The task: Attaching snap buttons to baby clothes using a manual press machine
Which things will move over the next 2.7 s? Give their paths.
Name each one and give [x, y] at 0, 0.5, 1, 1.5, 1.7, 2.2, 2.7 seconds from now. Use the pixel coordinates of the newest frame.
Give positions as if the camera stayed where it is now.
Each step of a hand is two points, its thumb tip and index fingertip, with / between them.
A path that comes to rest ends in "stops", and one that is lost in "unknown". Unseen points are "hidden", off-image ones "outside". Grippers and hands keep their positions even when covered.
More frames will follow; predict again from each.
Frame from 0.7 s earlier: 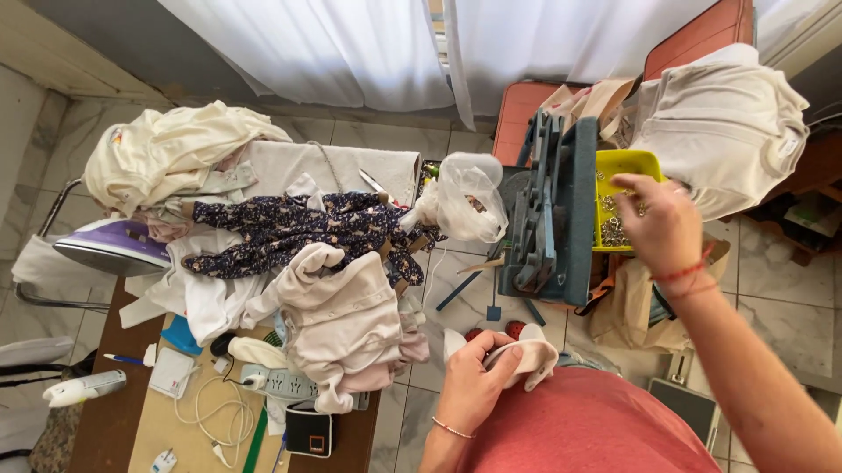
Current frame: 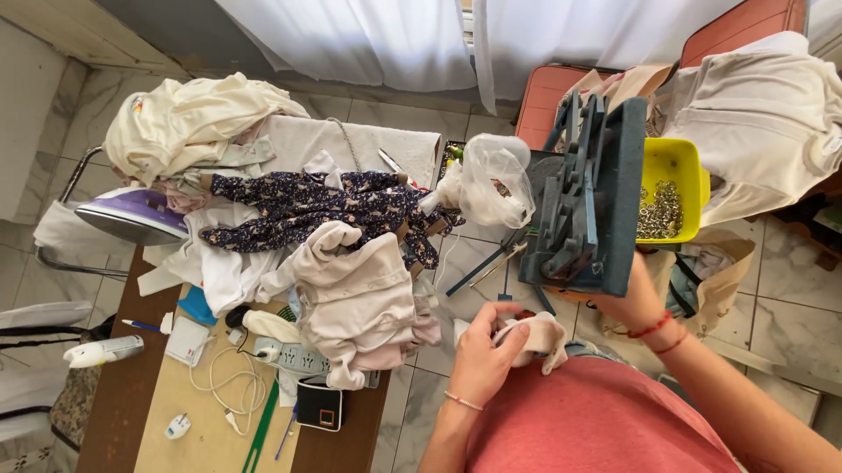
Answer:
white baby garment with snaps: [535, 340] [538, 320] [538, 320] [533, 337] [542, 361] [560, 352] [536, 332]
left hand: [523, 327]/[522, 314] [537, 309]/[529, 269] [532, 308]/[524, 271] [521, 368]/[520, 354] [498, 413]/[518, 371] [543, 365]/[538, 353] [553, 325]/[550, 323]
right hand: [592, 272]/[581, 270] [564, 280]/[549, 269] [579, 280]/[564, 280] [589, 332]/[569, 320] [615, 342]/[598, 345] [606, 332]/[593, 338] [562, 331]/[551, 319]

